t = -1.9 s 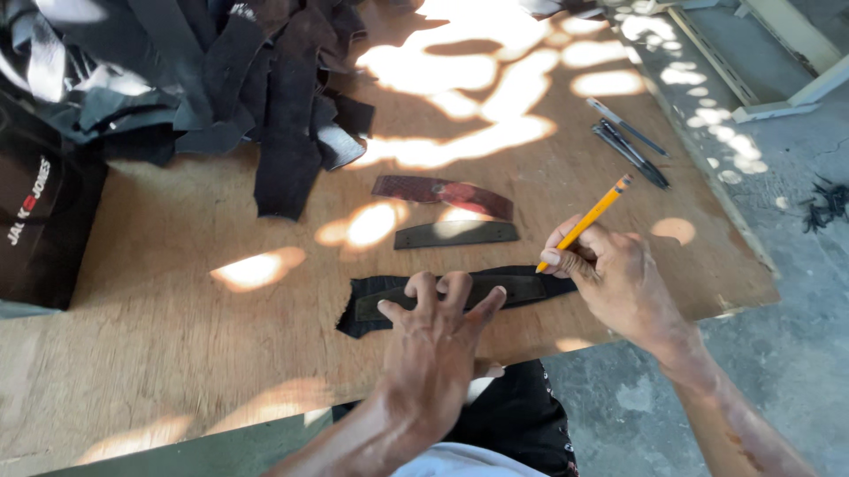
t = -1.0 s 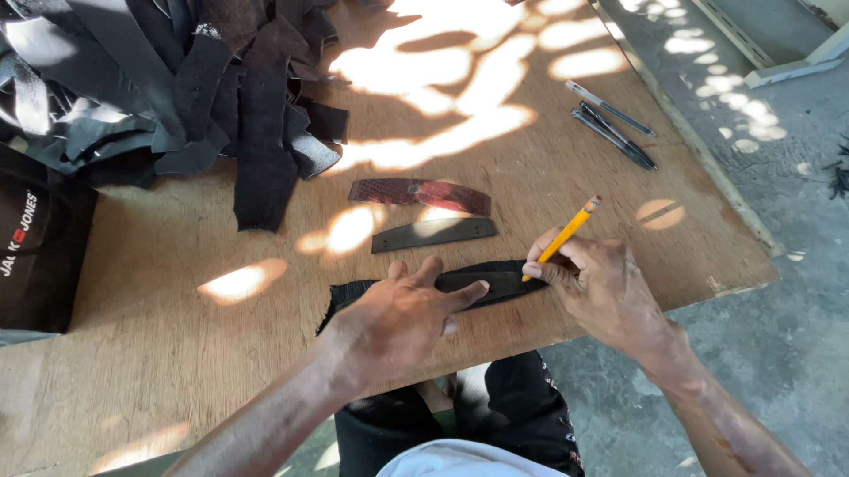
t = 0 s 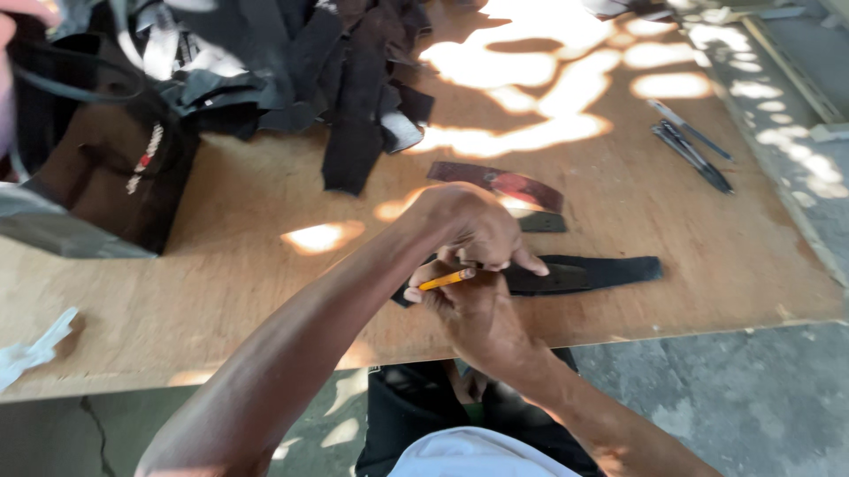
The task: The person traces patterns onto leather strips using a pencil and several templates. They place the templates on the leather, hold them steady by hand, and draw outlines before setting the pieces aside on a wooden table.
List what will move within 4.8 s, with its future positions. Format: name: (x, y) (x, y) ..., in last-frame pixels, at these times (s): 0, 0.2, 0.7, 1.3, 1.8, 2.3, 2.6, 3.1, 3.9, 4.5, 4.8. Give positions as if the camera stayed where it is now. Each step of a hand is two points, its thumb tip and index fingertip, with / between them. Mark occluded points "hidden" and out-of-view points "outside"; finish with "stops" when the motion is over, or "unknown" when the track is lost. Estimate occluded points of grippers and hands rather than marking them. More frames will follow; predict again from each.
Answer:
yellow pencil: (446, 280) (480, 288) (614, 273) (637, 269) (563, 285) (438, 298) (492, 296) (601, 209) outside outside (829, 214)
long dark template: (533, 280) (543, 278) (515, 276) (526, 272) (498, 270) (514, 274) (485, 271) (542, 210) (806, 191) (818, 174) (740, 189)
tapered black leather strip: (533, 284) (552, 279) (524, 285) (531, 281) (522, 278) (532, 281) (541, 271) (507, 279) (628, 248) (634, 226) (591, 240)
left hand: (480, 257)/(545, 268) (470, 258)/(546, 275) (486, 266)/(545, 268) (480, 261)/(545, 268) (557, 244)/(534, 270) (557, 238)/(549, 264) (541, 213)/(533, 253) (419, 309)/(406, 252) (453, 251)/(463, 218) (474, 212)/(475, 193) (435, 232)/(444, 210)
right hand: (415, 295)/(417, 287) (449, 301)/(453, 294) (567, 293)/(574, 283) (617, 296)/(604, 279) (557, 297)/(544, 285) (435, 297)/(425, 293) (475, 304)/(466, 295) (585, 248)/(591, 240) (841, 247)/(808, 236) outside/(822, 230) (775, 254)/(754, 241)

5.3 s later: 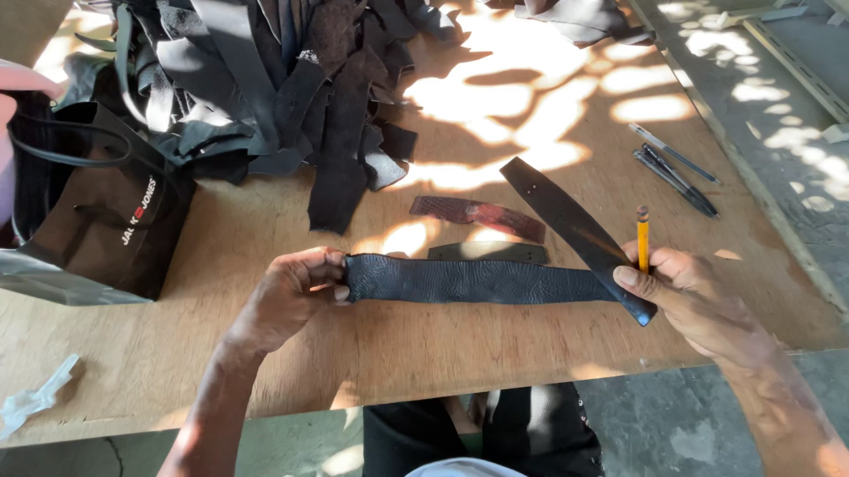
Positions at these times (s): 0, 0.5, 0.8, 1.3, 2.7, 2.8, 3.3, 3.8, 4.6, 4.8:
yellow pencil: (643, 244) outside outside outside (591, 224) (551, 276) (609, 259) (604, 238) (570, 253) (568, 250)
long dark template: (577, 238) (819, 108) outside outside (558, 189) stops
tapered black leather strip: (484, 281) (648, 181) (691, 134) (671, 144) (444, 294) (443, 298) (455, 301) (453, 297) (435, 306) (431, 312)
left hand: (347, 293)/(355, 276) (489, 184)/(491, 166) (530, 148)/(536, 128) (523, 152)/(525, 139) (402, 318)/(383, 273) (407, 318)/(392, 275) (402, 323)/(383, 287) (402, 321)/(387, 281) (391, 328)/(384, 293) (386, 330)/(378, 301)
right hand: (621, 276)/(613, 276) outside outside outside (578, 253)/(596, 233) (559, 307)/(570, 287) (587, 304)/(595, 295) (589, 289)/(595, 282) (584, 268)/(574, 242) (683, 177)/(682, 164)

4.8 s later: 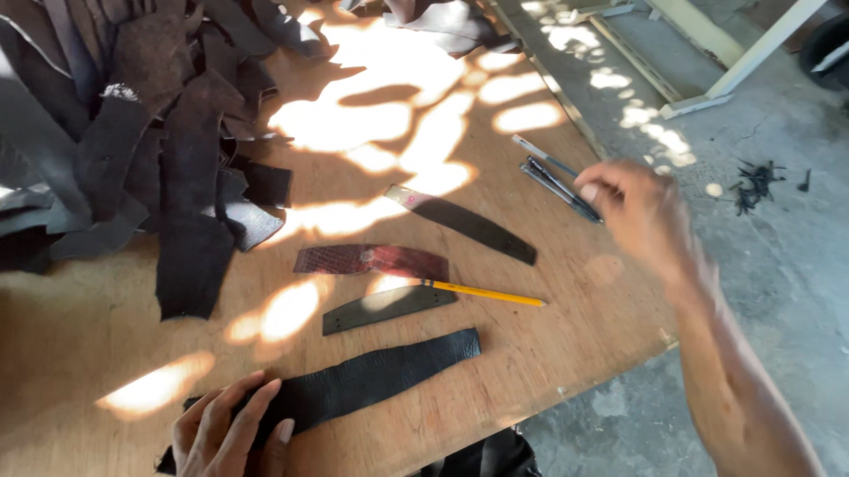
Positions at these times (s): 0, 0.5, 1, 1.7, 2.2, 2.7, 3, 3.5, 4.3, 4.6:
clear pen with blue-grey cap: (547, 156) (568, 153) (583, 144) (476, 211) (407, 272) (400, 266) (478, 162) (530, 153) stops
purple pen with black grip: (554, 188) (554, 188) (554, 188) (554, 188) (554, 188) (554, 188) (554, 188) (554, 188) (556, 200) (576, 194)
left hand: (287, 420)/(270, 387) (286, 419)/(271, 387) (288, 421)/(275, 389) (368, 372)/(362, 344) (405, 320)/(417, 319) (394, 300)/(403, 308) (396, 320)/(387, 289) (370, 367)/(369, 336) (416, 427)/(401, 386) (411, 416)/(399, 382)
right hand: (584, 193)/(581, 180) (578, 171)/(576, 157) (584, 170)/(583, 132) (471, 235)/(479, 141) (415, 227)/(415, 218) (409, 215)/(422, 205) (469, 171)/(464, 148) (559, 160)/(568, 155) (576, 182)/(569, 174) (567, 207)/(572, 185)

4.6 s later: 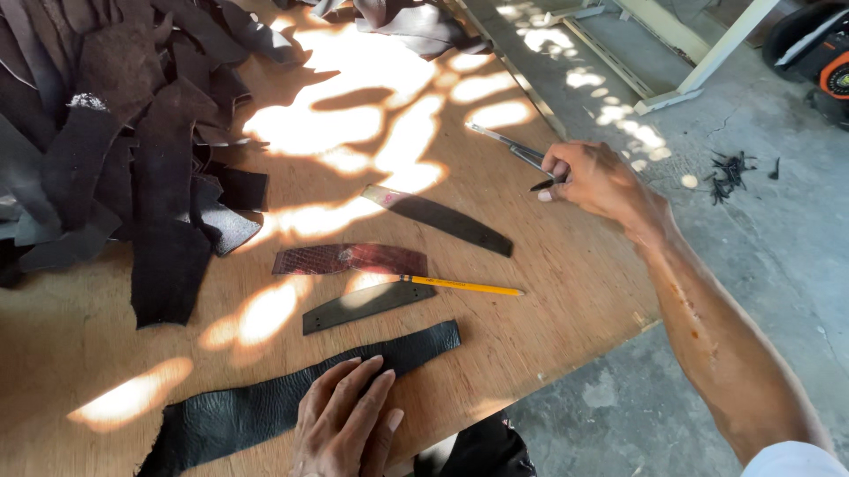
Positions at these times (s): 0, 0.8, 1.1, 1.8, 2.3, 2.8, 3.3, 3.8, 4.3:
tapered black leather strip: (299, 399) (299, 399) (299, 399) (299, 399) (299, 399) (299, 399) (299, 399) (361, 347) (412, 325)
purple pen with black grip: (550, 183) (503, 278) (457, 301) (497, 246) (461, 307) (439, 316) (450, 281) (518, 249) (603, 227)
left hand: (393, 411)/(380, 378) (475, 440)/(440, 363) (469, 435)/(440, 364) (469, 438)/(439, 366) (366, 384)/(380, 349) (418, 425)/(396, 373) (346, 428)/(332, 384) (231, 399)/(214, 369) (252, 364)/(259, 330)
right hand: (543, 197)/(548, 175) (482, 304)/(467, 303) (454, 329)/(445, 317) (490, 276)/(485, 273) (457, 334)/(447, 322) (439, 346)/(430, 336) (464, 293)/(464, 289) (515, 291)/(515, 275) (582, 266)/(585, 252)

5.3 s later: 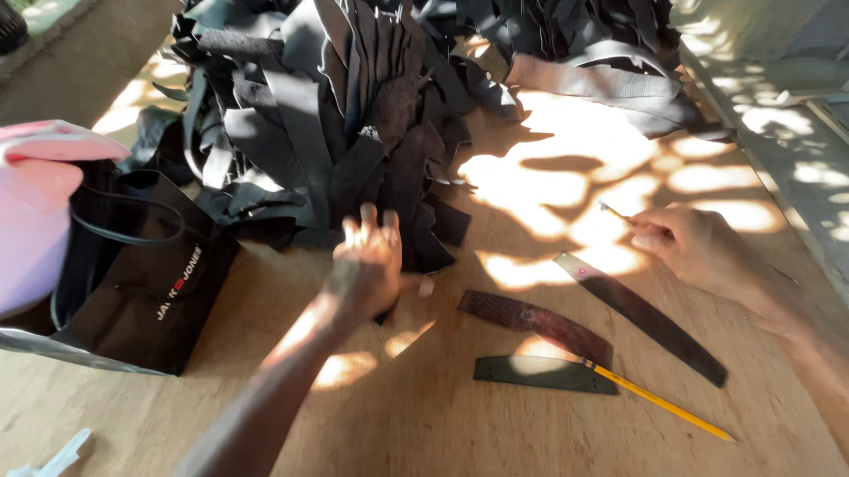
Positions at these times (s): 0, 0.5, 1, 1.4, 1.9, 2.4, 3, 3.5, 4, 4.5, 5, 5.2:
yellow pencil: (659, 401) (659, 401) (667, 305) (549, 282) (538, 369) (731, 353) (731, 338) (652, 269) (671, 262) (582, 292) (595, 394) (573, 384)
long dark template: (642, 315) (642, 315) (642, 315) (642, 315) (642, 315) (642, 315) (642, 315) (635, 312) (637, 298) (607, 301) stops
black leather strip with bent end: (405, 192) (409, 182) (404, 271) (442, 354) outside (549, 422) (571, 418) (561, 416) (561, 416) (552, 414) (560, 400) (560, 400)
red-brown textured template: (535, 322) (535, 322) (535, 322) (535, 322) (535, 322) (535, 322) (535, 322) (535, 322) (535, 322) (540, 316) (513, 421) (487, 425)
purple pen with black grip: (626, 220) (669, 219) stops
left hand: (426, 278)/(388, 214) (350, 250)/(355, 206) (352, 256)/(398, 234) (379, 310)/(439, 301) (350, 392)/(425, 402) (426, 390)/(453, 361) outside/(551, 436) outside/(650, 455) outside (430, 442)/(410, 372) (401, 468)/(405, 450) outside
right hand: (644, 239)/(643, 228) (654, 243)/(667, 220) (630, 306)/(625, 293) (546, 365)/(492, 268) (583, 466)/(513, 388) (687, 422)/(689, 380) (707, 384)/(693, 341) (643, 328)/(664, 296) (651, 303)/(663, 283) (569, 337)/(583, 308) (585, 419)/(595, 409) (547, 402)/(565, 407)

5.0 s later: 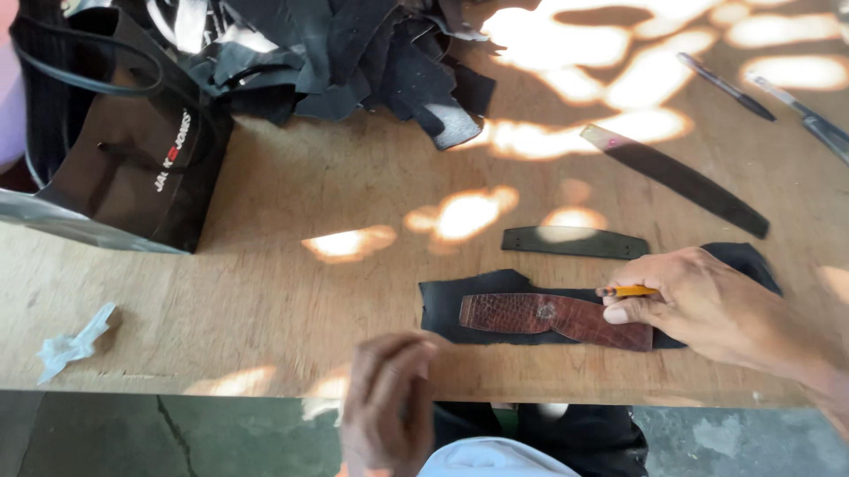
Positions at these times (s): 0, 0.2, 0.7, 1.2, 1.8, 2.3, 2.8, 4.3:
yellow pencil: (627, 291) (609, 281) (594, 280) (645, 297) (629, 288) (662, 258) outside (440, 258)
red-brown textured template: (554, 315) (535, 319) (523, 315) (521, 316) (518, 311) (510, 314) (503, 321) (451, 309)
left hand: (423, 366)/(427, 348) (511, 401)/(515, 385) (535, 408)/(501, 342) (530, 406)/(497, 342) (536, 406)/(497, 333) (545, 413)/(526, 332) (554, 423)/(539, 336) (562, 412)/(565, 332)
right hand: (615, 316)/(624, 306) (578, 299)/(595, 304) (581, 306)/(596, 306) (618, 327)/(628, 299) (611, 321)/(626, 296) (633, 271)/(629, 262) outside/(812, 198) (424, 293)/(433, 277)

